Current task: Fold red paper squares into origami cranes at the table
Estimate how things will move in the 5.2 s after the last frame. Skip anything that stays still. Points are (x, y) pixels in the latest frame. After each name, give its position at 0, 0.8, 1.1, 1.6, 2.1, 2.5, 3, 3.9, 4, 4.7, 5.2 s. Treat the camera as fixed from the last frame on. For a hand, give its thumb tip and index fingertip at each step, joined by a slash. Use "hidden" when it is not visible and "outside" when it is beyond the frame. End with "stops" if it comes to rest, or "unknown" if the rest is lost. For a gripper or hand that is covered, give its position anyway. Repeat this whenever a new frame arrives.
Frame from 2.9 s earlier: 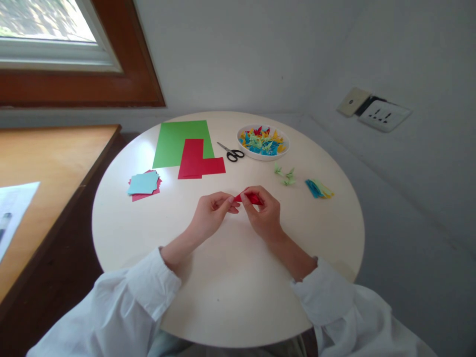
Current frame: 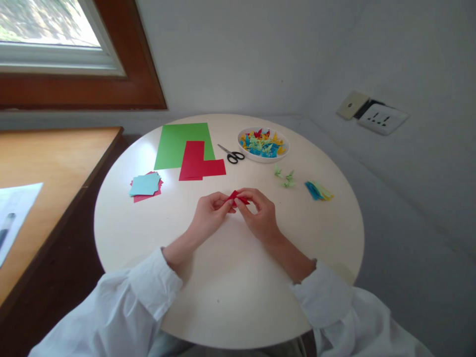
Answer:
red folded origami paper: (237, 198) (227, 202) (225, 200) (223, 202) (224, 203) stops
left hand: (237, 200)/(235, 204) (233, 200)/(233, 197) (234, 201)/(233, 198) (231, 198)/(229, 200) (231, 198)/(229, 202) (232, 199)/(229, 203) (231, 199)/(228, 203) (230, 198)/(226, 200) stops

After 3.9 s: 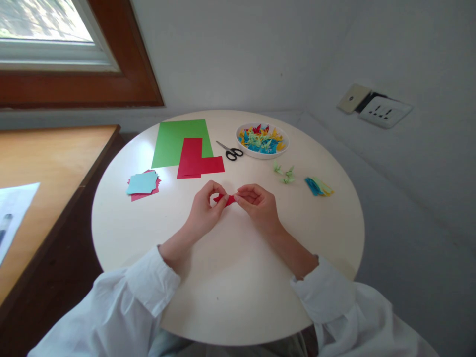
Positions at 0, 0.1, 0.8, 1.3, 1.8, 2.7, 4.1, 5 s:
red folded origami paper: (225, 199) (225, 199) (227, 199) (227, 199) (229, 199) (235, 193) (233, 189) (236, 196)
right hand: (233, 197)/(239, 193) (235, 195)/(240, 193) (237, 193)/(239, 192) (232, 199)/(234, 188) (230, 201)/(231, 188) (237, 195)/(235, 196) (237, 197)/(226, 193) (239, 193)/(238, 193)

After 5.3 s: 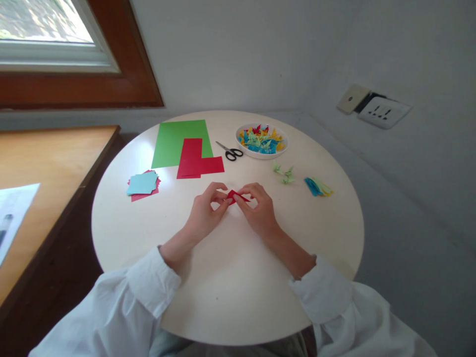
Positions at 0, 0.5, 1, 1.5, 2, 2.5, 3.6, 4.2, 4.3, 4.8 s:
left hand: (230, 201)/(227, 192) (227, 201)/(228, 193) (232, 206)/(239, 197) (229, 196)/(230, 197) (232, 195)/(232, 199) (232, 196)/(231, 199) (230, 201)/(226, 201) stops
right hand: (236, 195)/(237, 197) (235, 197)/(237, 199) (239, 192)/(241, 199) (233, 199)/(243, 181) (232, 201)/(240, 200) stops

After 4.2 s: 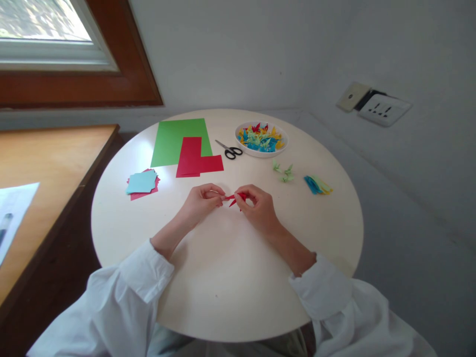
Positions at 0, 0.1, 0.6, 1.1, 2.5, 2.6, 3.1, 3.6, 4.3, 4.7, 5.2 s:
red folded origami paper: (237, 199) (236, 199) (236, 198) (236, 199) (235, 201) (235, 201) (235, 200) (235, 200) (231, 194) (226, 197) (221, 196)
right hand: (238, 196)/(237, 198) (237, 196)/(236, 198) (237, 196)/(235, 198) (237, 196)/(235, 198) (234, 200)/(232, 201) (235, 200)/(232, 201) (236, 201)/(232, 201) (235, 200)/(231, 201) (234, 194)/(231, 193) (234, 196)/(227, 193) (235, 196)/(231, 198)

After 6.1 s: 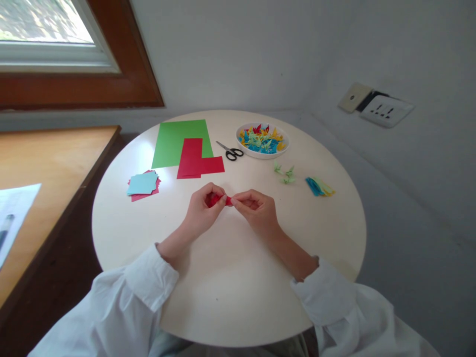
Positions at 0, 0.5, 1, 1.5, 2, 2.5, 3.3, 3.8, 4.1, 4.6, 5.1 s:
red folded origami paper: (219, 200) (221, 201) (222, 200) (222, 199) (222, 199) (222, 199) (228, 196) (233, 196) stops
left hand: (228, 198)/(224, 200) (229, 198)/(223, 200) (228, 199)/(223, 198) (227, 197)/(221, 191) (227, 198)/(221, 191) (229, 198)/(225, 192) (228, 205)/(234, 192) (232, 199)/(231, 191) (230, 196)/(227, 190) (230, 195)/(225, 188) (228, 191)/(224, 193)
right hand: (232, 201)/(234, 203) (232, 201)/(235, 202) (233, 201)/(237, 203) (235, 199)/(239, 197) (234, 197)/(238, 196) (230, 199)/(233, 191) (232, 198)/(235, 188) (236, 197)/(238, 190) (235, 198)/(236, 195) (237, 196)/(235, 191) (242, 191)/(239, 192)

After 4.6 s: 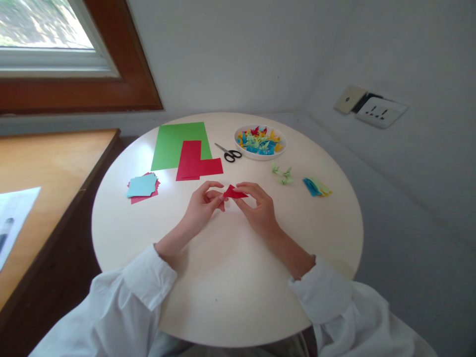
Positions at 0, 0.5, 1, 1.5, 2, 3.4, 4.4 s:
red folded origami paper: (233, 193) (234, 195) (231, 201) (232, 200) (235, 201) stops
left hand: (229, 196)/(224, 189) (227, 192)/(223, 195) (229, 197)/(228, 192) (233, 197)/(227, 198) (233, 197)/(229, 200) (230, 198)/(226, 197) (234, 206)/(231, 203)
right hand: (236, 197)/(233, 192) (240, 192)/(238, 194) (234, 199)/(234, 203) (230, 199)/(233, 196) (230, 200)/(235, 200) stops

